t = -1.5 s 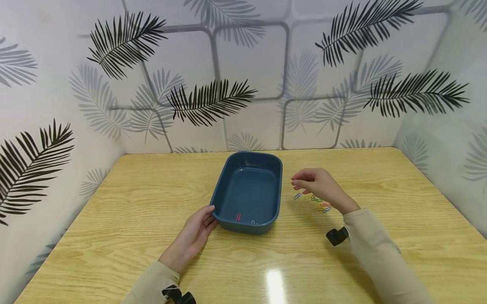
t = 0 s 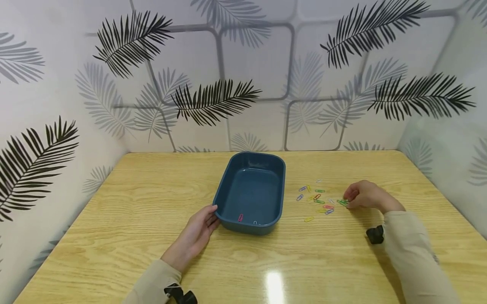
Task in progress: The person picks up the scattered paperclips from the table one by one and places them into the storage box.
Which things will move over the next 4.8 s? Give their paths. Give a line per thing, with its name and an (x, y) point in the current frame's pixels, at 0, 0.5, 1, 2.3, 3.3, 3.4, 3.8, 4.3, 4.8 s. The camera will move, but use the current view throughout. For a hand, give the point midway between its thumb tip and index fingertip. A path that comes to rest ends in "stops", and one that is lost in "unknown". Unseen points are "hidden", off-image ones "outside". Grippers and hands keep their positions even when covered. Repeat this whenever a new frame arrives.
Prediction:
green paperclip: (344, 201) (344, 200) (344, 197) (325, 189) (294, 191) (291, 192) (279, 198) (275, 202) (273, 203)
right hand: (339, 199) (338, 199) (339, 195) (319, 183) (292, 185) (289, 186) (277, 191) (273, 194) (272, 195)

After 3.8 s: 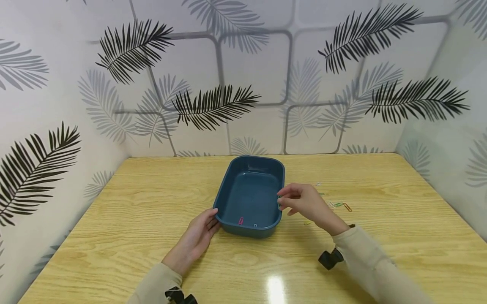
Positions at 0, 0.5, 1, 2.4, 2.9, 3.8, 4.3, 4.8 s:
green paperclip: (279, 201) (275, 205) (274, 206) (232, 214) stops
right hand: (277, 194) (273, 197) (272, 198) (285, 188) (308, 179) (336, 198) stops

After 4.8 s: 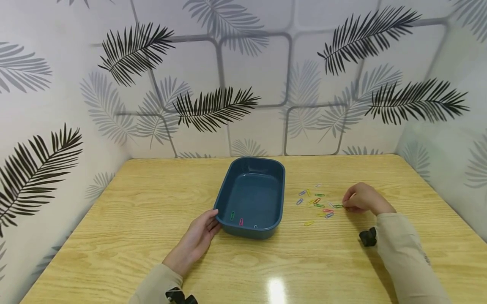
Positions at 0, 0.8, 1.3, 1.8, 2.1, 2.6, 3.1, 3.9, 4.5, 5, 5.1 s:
red paperclip: (345, 206) (331, 194) (319, 193) (303, 194) (296, 195) (278, 201) (271, 203) (267, 215) (265, 224) stops
right hand: (338, 201) (324, 189) (313, 188) (300, 189) (293, 190) (278, 196) (270, 197) (271, 197) (285, 181) (314, 180) (319, 185)

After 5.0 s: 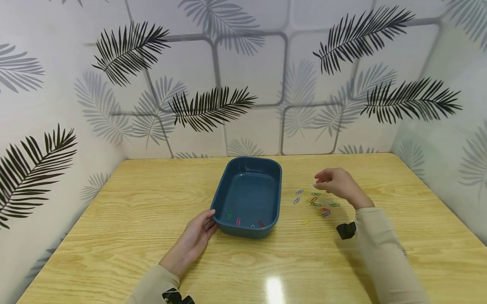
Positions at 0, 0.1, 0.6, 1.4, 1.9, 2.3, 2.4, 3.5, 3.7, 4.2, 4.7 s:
green paperclip: (334, 204) (334, 204) (334, 204) (331, 203) (325, 199) (315, 198) (314, 198) (293, 196) (291, 196) (275, 202) (270, 205)
right hand: (310, 180) (315, 185) (325, 199) (324, 197) (319, 195) (310, 194) (309, 194) (290, 190) (287, 191) (273, 196) (269, 200)

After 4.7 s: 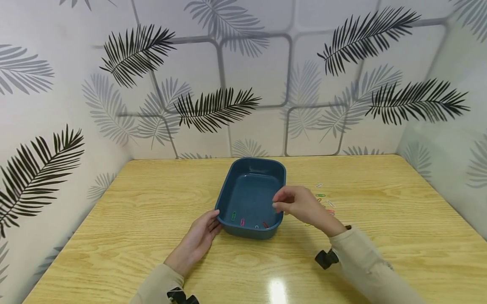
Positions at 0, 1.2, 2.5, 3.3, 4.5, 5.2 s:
white paperclip: (331, 204) (331, 204) (331, 204) (328, 202) (312, 191) (297, 191)
right hand: (273, 201) (281, 192) (325, 200) (323, 198) (308, 188) (294, 187)

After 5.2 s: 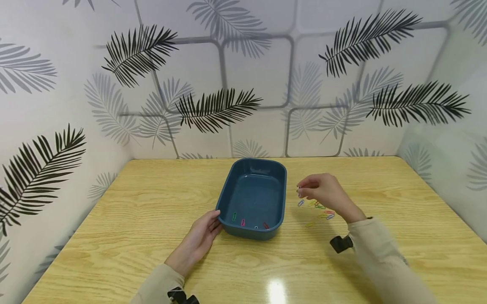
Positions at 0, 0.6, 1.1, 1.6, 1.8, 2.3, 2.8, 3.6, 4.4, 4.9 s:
white paperclip: (298, 192) (284, 199) (278, 202) hidden hidden hidden hidden hidden hidden hidden
right hand: (295, 187) (282, 193) (276, 198) (276, 197) (276, 196) (278, 194) (285, 192) (314, 197) (315, 203) (314, 201)

